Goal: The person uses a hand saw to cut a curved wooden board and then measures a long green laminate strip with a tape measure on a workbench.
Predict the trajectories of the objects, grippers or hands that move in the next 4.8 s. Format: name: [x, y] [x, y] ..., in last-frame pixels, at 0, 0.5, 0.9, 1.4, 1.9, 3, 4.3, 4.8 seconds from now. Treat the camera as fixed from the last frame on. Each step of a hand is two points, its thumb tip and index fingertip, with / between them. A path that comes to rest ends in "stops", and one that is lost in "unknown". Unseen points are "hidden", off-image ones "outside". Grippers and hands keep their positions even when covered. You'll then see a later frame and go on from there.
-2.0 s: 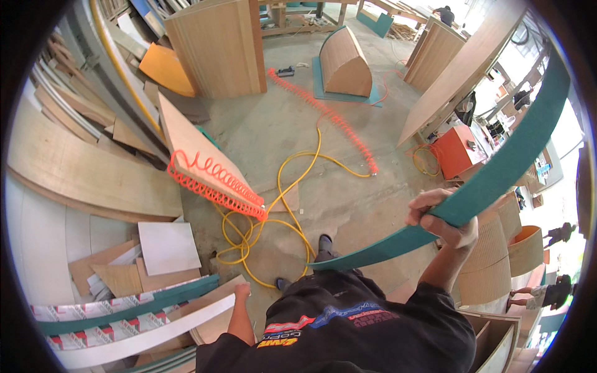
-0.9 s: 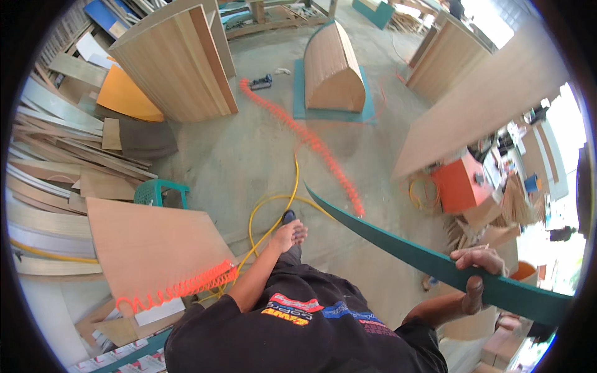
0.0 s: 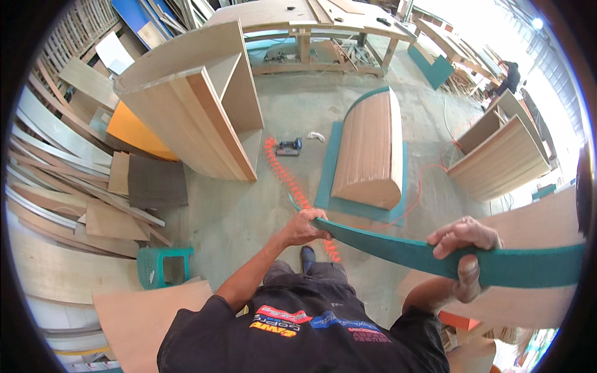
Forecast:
long green laminate strip: [424, 258] [408, 130] [382, 50] [342, 30] [265, 4] [260, 25] [259, 39] [263, 46]
left hand: [330, 236]/[326, 225] [315, 152]/[305, 154] [303, 72]/[298, 85] [282, 52]/[288, 62] [271, 34]/[277, 38] [267, 24]/[268, 31] [265, 48]/[263, 56] [269, 51]/[268, 58]
right hand: [469, 260]/[461, 216] [393, 44]/[387, 43] outside outside outside [339, 56]/[339, 59] [342, 54]/[343, 55] [314, 20]/[317, 24]

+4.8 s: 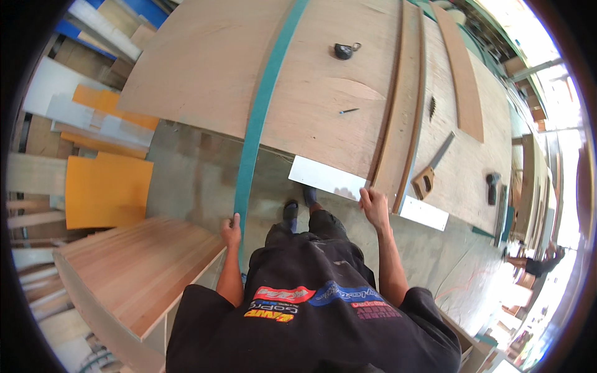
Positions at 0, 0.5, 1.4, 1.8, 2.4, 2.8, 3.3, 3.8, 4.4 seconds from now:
long green laminate strip: [254, 135] [259, 111] [256, 270] stops
black tape measure: [343, 51] [343, 51] [308, 115] [293, 252] [290, 288] [293, 276] [278, 249] [279, 247] [274, 236]
left hand: [238, 214]/[235, 221] [241, 195]/[234, 207] [275, 198]/[279, 198] [289, 237]/[289, 235] [293, 328]/[296, 327] [300, 328]/[302, 327] [311, 325]/[317, 315] [310, 286]/[315, 283] [299, 277]/[303, 275]
right hand: [363, 189]/[364, 199] [354, 120]/[356, 123] [306, 105]/[303, 116] [279, 248]/[293, 247] [290, 277]/[288, 270] [271, 218]/[275, 218] [269, 212]/[269, 209] [271, 207]/[272, 205] [263, 195]/[265, 192]

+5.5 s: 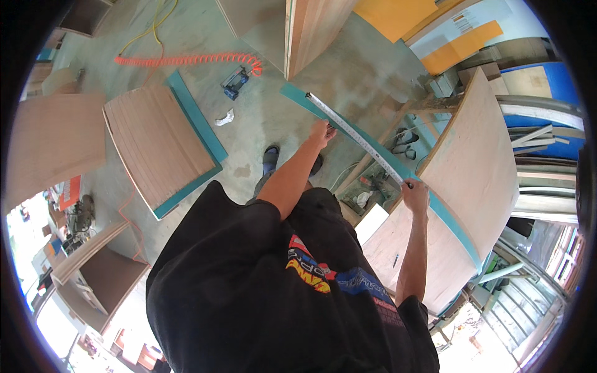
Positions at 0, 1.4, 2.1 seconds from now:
long green laminate strip: [410, 180] [417, 204] [412, 204]
black tape measure: [409, 186] [420, 217] [435, 220]
left hand: [329, 120]/[332, 122] [265, 103]/[267, 107] [251, 93]/[256, 93]
right hand: [405, 184]/[406, 183] [417, 216]/[417, 214] [432, 222]/[435, 222]

